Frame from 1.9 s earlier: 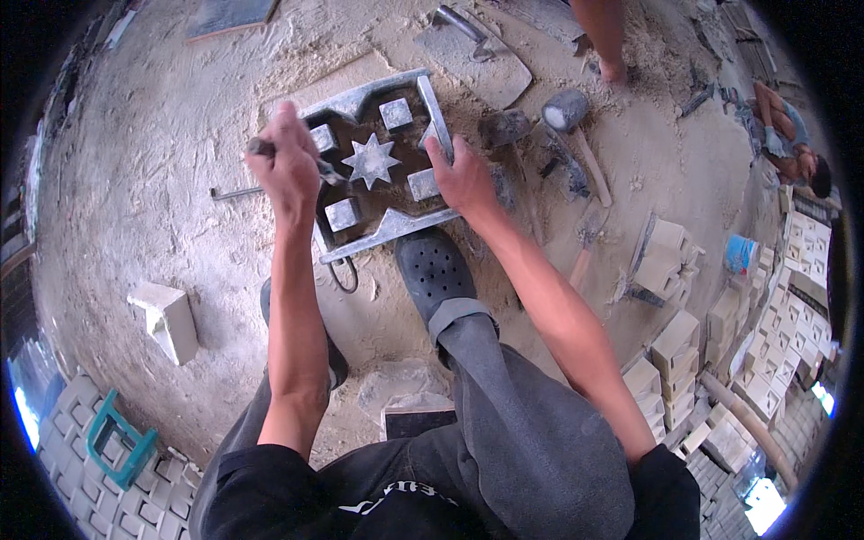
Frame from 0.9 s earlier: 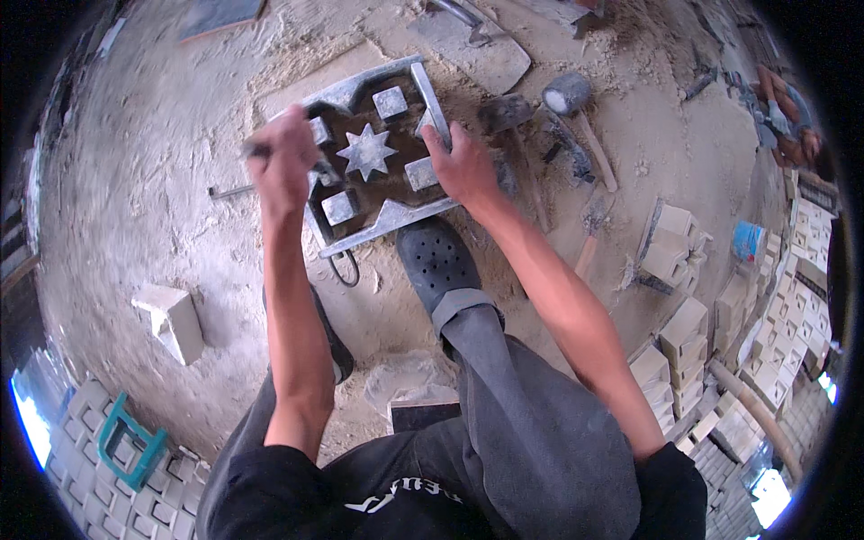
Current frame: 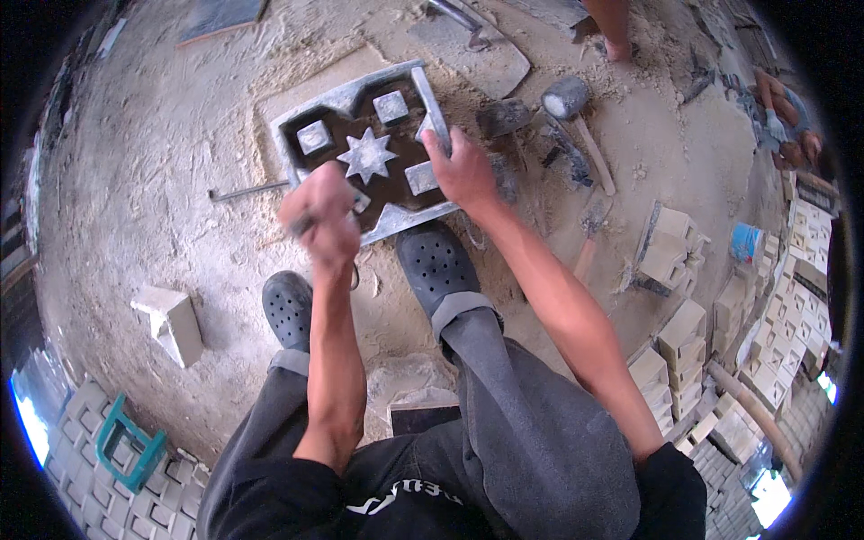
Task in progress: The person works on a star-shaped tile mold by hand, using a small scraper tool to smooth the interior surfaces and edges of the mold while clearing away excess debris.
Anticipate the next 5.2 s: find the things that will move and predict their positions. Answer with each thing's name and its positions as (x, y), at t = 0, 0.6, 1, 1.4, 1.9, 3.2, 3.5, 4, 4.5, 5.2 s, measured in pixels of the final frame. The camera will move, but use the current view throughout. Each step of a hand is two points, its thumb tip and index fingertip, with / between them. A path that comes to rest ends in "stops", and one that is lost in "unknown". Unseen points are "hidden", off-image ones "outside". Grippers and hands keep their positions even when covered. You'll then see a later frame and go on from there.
metal scraper tool with green-wrapped handle: (321, 216) (353, 211) (422, 174) (367, 221) (415, 186) (416, 174) (402, 174) (358, 174) (383, 177) (380, 167)
left hand: (315, 178)/(335, 212) (337, 172)/(368, 198) (450, 158)/(422, 162) (280, 157)/(259, 163) (300, 155)/(297, 166) (304, 143)/(305, 158) (302, 149)/(303, 162) unknown
right hand: (425, 134)/(445, 146) (425, 136)/(444, 148) (457, 153)/(432, 119) (321, 244)/(356, 234) (383, 160)/(404, 194) (376, 175)/(401, 191) (362, 185)/(391, 191) (329, 194)/(361, 196) (346, 187)/(377, 194) (341, 163)/(367, 181)

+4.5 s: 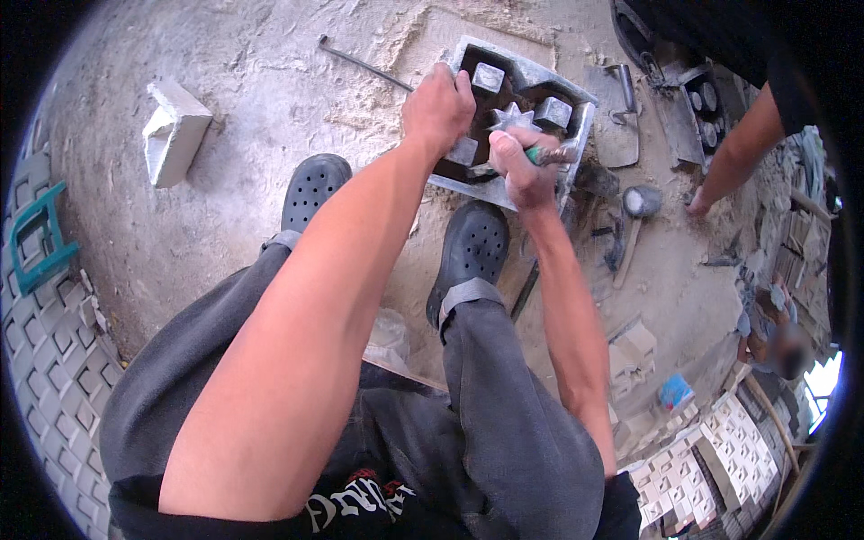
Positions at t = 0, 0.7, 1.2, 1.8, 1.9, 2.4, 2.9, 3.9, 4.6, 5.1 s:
metal scraper tool with green-wrapped handle: (529, 158) (533, 149) (535, 173) (545, 165) (541, 145) (558, 187) (563, 213) (562, 221) (636, 159) (583, 125)
left hand: (466, 71)/(447, 82) (457, 78)/(438, 90) (462, 77)/(443, 86) (469, 77)/(450, 87) (456, 80)/(438, 91) (460, 77)/(441, 87) (457, 76)/(438, 84) (457, 75)/(433, 85) (469, 79)/(435, 56) (486, 148)/(477, 59)
right hand: (495, 140)/(510, 164) (506, 120)/(513, 150) (506, 142)/(508, 171) (509, 137)/(509, 157) (516, 119)/(516, 143) (541, 149)/(533, 171) (562, 170)/(543, 194) (574, 207)/(557, 222) (680, 124)/(657, 160) (577, 95)/(564, 111)

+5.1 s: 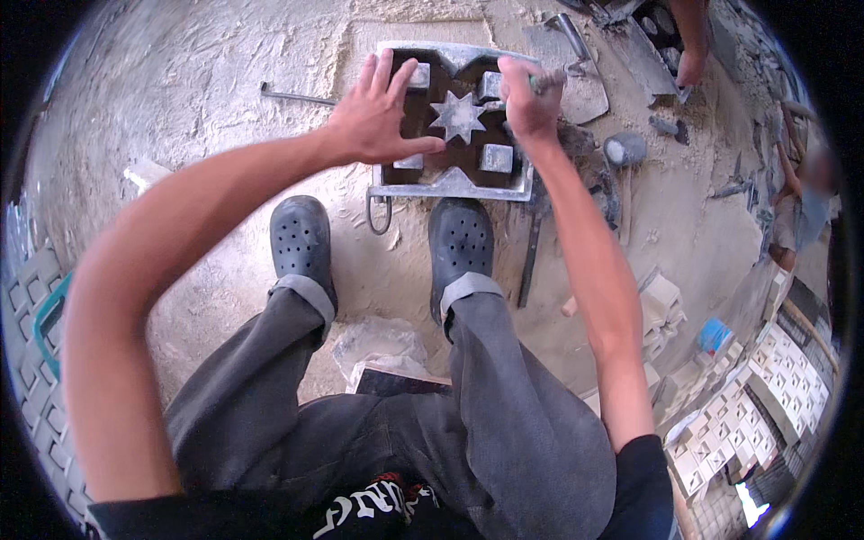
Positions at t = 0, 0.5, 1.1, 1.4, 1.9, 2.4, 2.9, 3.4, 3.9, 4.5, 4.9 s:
low dark wooden stool: (402, 385) (402, 385) (402, 385) (400, 384) (391, 379) (398, 377) (402, 360) (388, 369) stops
left hand: (439, 142)/(405, 57) (357, 133)/(346, 82) (308, 359)/(302, 362) (311, 381)/(306, 386) (310, 399)/(305, 406) (318, 402)/(312, 409) (308, 367)/(302, 375) (298, 344)/(292, 354) (341, 162)/(313, 122) (451, 130)/(411, 48) (452, 133)/(415, 53)
right hand: (511, 61)/(505, 81) (493, 60)/(491, 82) (513, 90)/(508, 87) (560, 243)/(550, 243) (501, 349)/(504, 343) (493, 432)/(501, 410) (501, 376)/(513, 337) (505, 353)/(510, 349) (490, 90)/(495, 90) (504, 69)/(508, 98) (511, 70)/(512, 99)

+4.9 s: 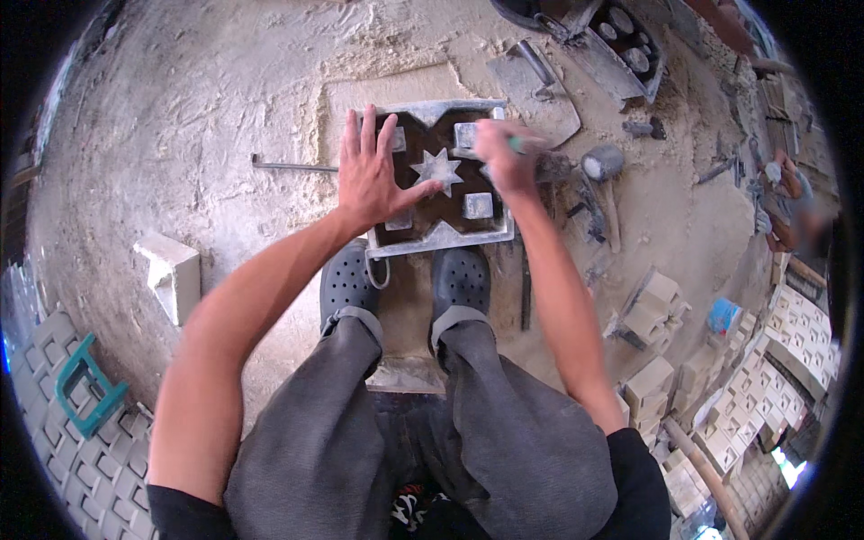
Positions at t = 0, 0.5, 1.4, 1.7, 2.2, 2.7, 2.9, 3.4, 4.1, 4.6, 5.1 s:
metal scraper tool with green-wrapped handle: (506, 144) (497, 144) (488, 145) (481, 145) (532, 146) (520, 171) (500, 166) (502, 143) (494, 122) (467, 139) (474, 118)
left hand: (434, 187)/(388, 116) (430, 185)/(385, 117) (396, 227)/(397, 117) (380, 228)/(396, 118) (385, 223)/(396, 117) (383, 222)/(393, 117) (388, 221)/(400, 117) stops
right hand: (477, 123)/(483, 148) (471, 122)/(474, 150) (464, 124)/(484, 150) (463, 118)/(477, 149) (541, 104)/(534, 146) (521, 122)/(512, 163) (494, 127)/(489, 160) (490, 99)/(488, 136) (474, 87)/(484, 128) (443, 110)/(457, 135) (449, 101)/(467, 125)

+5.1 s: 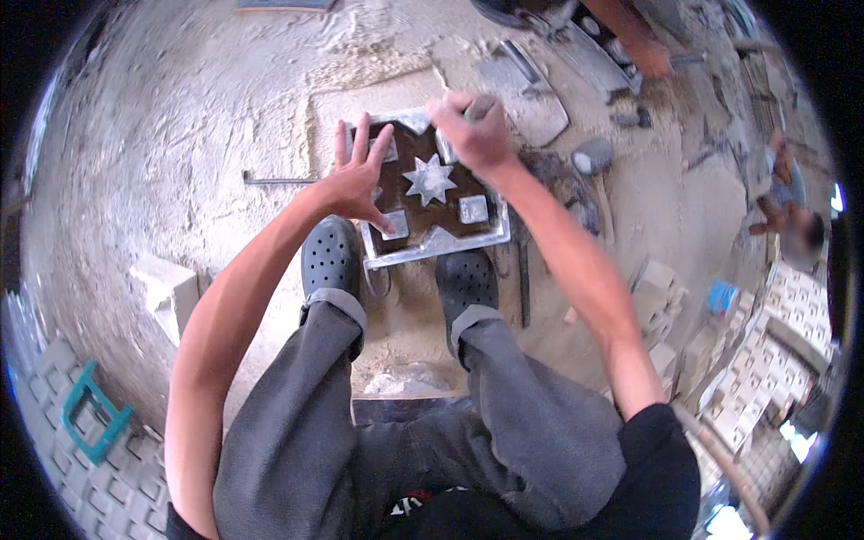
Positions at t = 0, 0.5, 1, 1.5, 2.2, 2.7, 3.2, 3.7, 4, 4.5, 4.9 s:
metal scraper tool with green-wrapped handle: (466, 121) (506, 110) (467, 83) (499, 95) (509, 92) (524, 119) (535, 116) (510, 147) (506, 161) (502, 163) (488, 157)
right hand: (439, 106)/(459, 129) (481, 96)/(493, 122) (450, 84)/(457, 102) (472, 86)/(480, 106) (474, 79)/(481, 105) (505, 88)/(516, 119) (514, 84)/(522, 120) (494, 111)/(501, 139) (500, 122)/(505, 158) (482, 139)/(493, 166) (466, 139)/(481, 166)

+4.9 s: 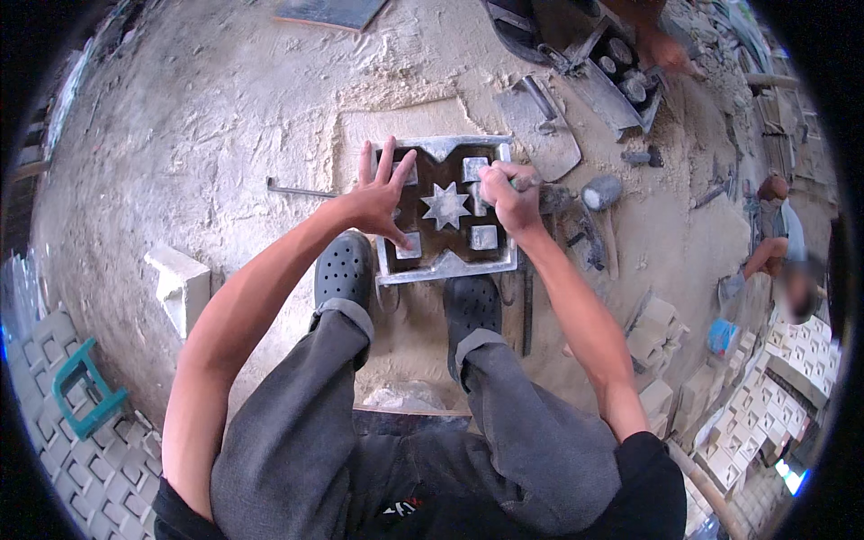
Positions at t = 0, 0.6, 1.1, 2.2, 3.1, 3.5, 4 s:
metal scraper tool with green-wrapped handle: (505, 189) (526, 178) (527, 134) (510, 144) (511, 143) (524, 137) (513, 119)
right hand: (486, 171)/(498, 197) (518, 142)/(523, 176) (527, 93)/(534, 133) (504, 120)/(512, 147) (500, 117)/(508, 147) (510, 102)/(519, 131) (493, 101)/(508, 128)

